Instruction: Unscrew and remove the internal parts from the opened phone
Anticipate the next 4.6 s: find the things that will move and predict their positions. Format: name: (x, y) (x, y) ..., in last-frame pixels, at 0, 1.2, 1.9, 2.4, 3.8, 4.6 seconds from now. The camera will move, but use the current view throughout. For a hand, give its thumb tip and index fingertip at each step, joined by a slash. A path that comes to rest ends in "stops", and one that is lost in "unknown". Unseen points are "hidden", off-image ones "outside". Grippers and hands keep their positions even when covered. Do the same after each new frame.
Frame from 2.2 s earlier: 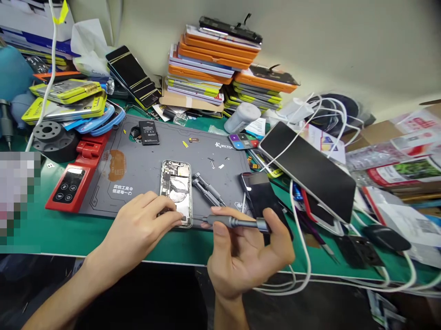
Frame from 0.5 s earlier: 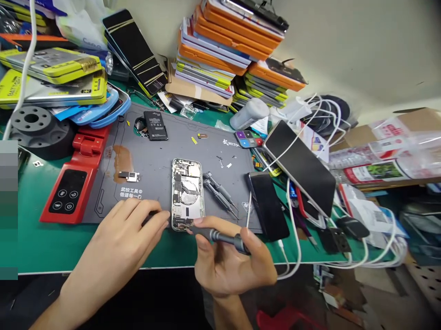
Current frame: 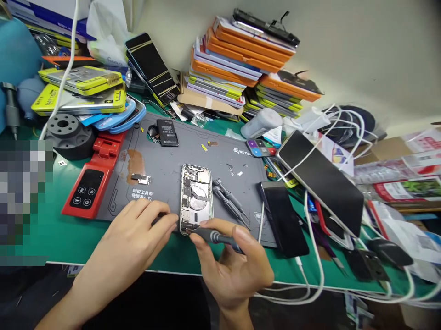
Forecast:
gray precision screwdriver: (219, 237) (298, 249) (249, 197) hidden (260, 217) (260, 217)
left hand: (169, 226)/(175, 222) (189, 224)/(186, 226) (182, 225)/(186, 223) (171, 214)/(175, 217) (174, 215)/(182, 216) (178, 209)/(183, 204)
right hand: (196, 232)/(228, 230) (285, 246)/(384, 242) (246, 196)/(235, 186) (236, 181)/(234, 185) (208, 202)/(232, 180) (198, 203)/(249, 182)

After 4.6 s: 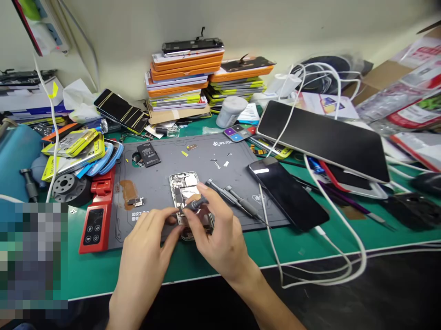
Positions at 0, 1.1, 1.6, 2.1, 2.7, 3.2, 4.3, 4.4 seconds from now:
gray precision screwdriver: (196, 204) (206, 199) (198, 206) (205, 201) (193, 206) (207, 198) (218, 199) (217, 199)
left hand: (175, 221)/(178, 216) (167, 217)/(166, 239) (171, 216)/(170, 235) (172, 215)/(169, 233) (170, 216)/(171, 232) (173, 216)/(177, 220) stops
right hand: (187, 212)/(201, 187) (198, 208)/(214, 179) (200, 216)/(201, 188) (197, 211)/(217, 181) (199, 215)/(194, 190) (200, 210)/(220, 179) (212, 211)/(236, 179) (213, 213)/(238, 180)

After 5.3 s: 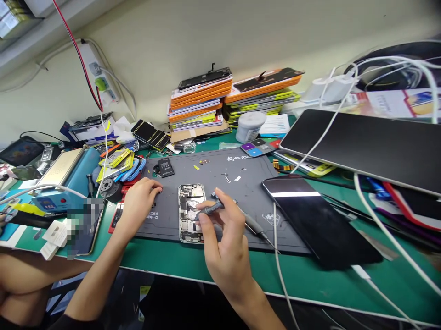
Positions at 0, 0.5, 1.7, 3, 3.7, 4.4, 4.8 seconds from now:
gray precision screwdriver: (209, 209) (210, 210) (189, 219) (195, 217) (188, 220) (198, 219) (203, 217)
left hand: (157, 187)/(160, 189) (151, 189)/(158, 189) (176, 226)/(179, 228) (169, 223)/(173, 228) (175, 224)/(173, 231) (182, 229)/(186, 231) (180, 229)/(183, 231)
right hand: (204, 217)/(217, 189) (203, 218)/(217, 191) (189, 226)/(185, 203) (194, 225)/(192, 203) (195, 232)/(182, 207) (195, 225)/(197, 204) (200, 222)/(207, 201)

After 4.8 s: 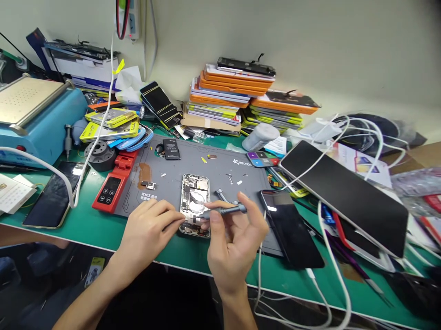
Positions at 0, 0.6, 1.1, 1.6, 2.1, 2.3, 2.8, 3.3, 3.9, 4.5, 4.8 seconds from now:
gray precision screwdriver: (222, 212) (227, 215) (227, 214) (228, 215) (233, 213) (232, 213) (233, 215) (275, 213) (207, 199) (196, 199) (200, 202)
left hand: (184, 217)/(182, 219) (178, 211)/(176, 214) (161, 180)/(159, 184) (156, 179)/(162, 183) (163, 187)/(166, 187) (174, 209)/(175, 208) (176, 215)/(176, 217) (176, 215)/(177, 215) (175, 216)/(177, 217) (176, 215)/(178, 216) (176, 212)/(177, 213)
right hand: (212, 216)/(236, 196) (214, 219)/(244, 198) (210, 221)/(238, 199) (213, 221)/(241, 199) (217, 218)/(249, 197) (213, 218)/(245, 197) (218, 218)/(253, 201) (258, 212)/(305, 193) (196, 205)/(219, 182) (201, 210)/(202, 181) (200, 213)/(214, 184)

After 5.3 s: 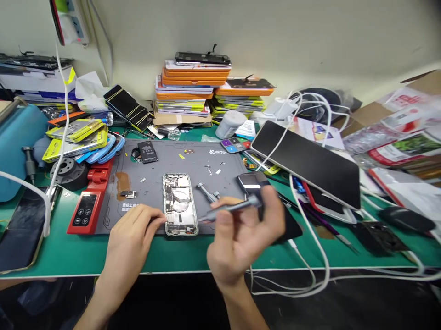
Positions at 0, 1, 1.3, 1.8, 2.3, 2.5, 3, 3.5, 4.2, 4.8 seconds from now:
gray precision screwdriver: (231, 208) (224, 192) hidden hidden hidden hidden hidden hidden hidden (196, 227)
dark gray precision screwdriver: (208, 194) (201, 207) (199, 211) (190, 214) (180, 219) (184, 218) (188, 218) (194, 220) (190, 220) (185, 219)
right hand: (223, 211)/(263, 186) (213, 189)/(213, 186) (194, 215)/(213, 190) (185, 219)/(194, 201) (187, 226)/(178, 207) (190, 225)/(187, 203) (185, 227)/(194, 202) (190, 225)/(205, 204) (186, 223)/(192, 206) (187, 225)/(185, 204)

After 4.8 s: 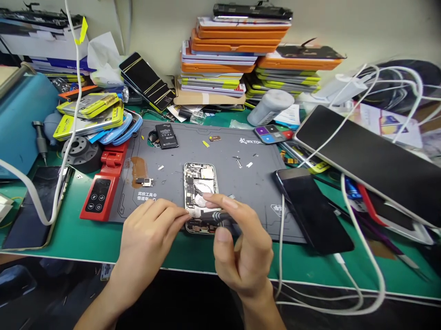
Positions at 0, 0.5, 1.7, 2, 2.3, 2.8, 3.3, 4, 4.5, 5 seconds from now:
gray precision screwdriver: (233, 229) (233, 229) (248, 246) hidden hidden hidden hidden (235, 225) (235, 225) hidden
dark gray precision screwdriver: (215, 216) (218, 217) (280, 234) (220, 220) (210, 220) (212, 217) (209, 213) (212, 242) (222, 240) (250, 236)
left hand: (186, 214)/(186, 217) (185, 215)/(186, 217) (178, 212)/(177, 217) (174, 208)/(173, 216) (177, 211)/(176, 218) (177, 211)/(177, 219) (179, 211)/(177, 219) (181, 206)/(184, 210) (185, 205)/(184, 212) (190, 216)/(186, 220)
right hand: (214, 223)/(225, 200) (218, 227)/(239, 202) (283, 229)/(306, 207) (204, 211)/(199, 208) (201, 211)/(192, 215) (201, 210)/(194, 217) (198, 209)/(195, 211) (204, 230)/(187, 207) (209, 228)/(194, 209) (234, 221)/(220, 208)

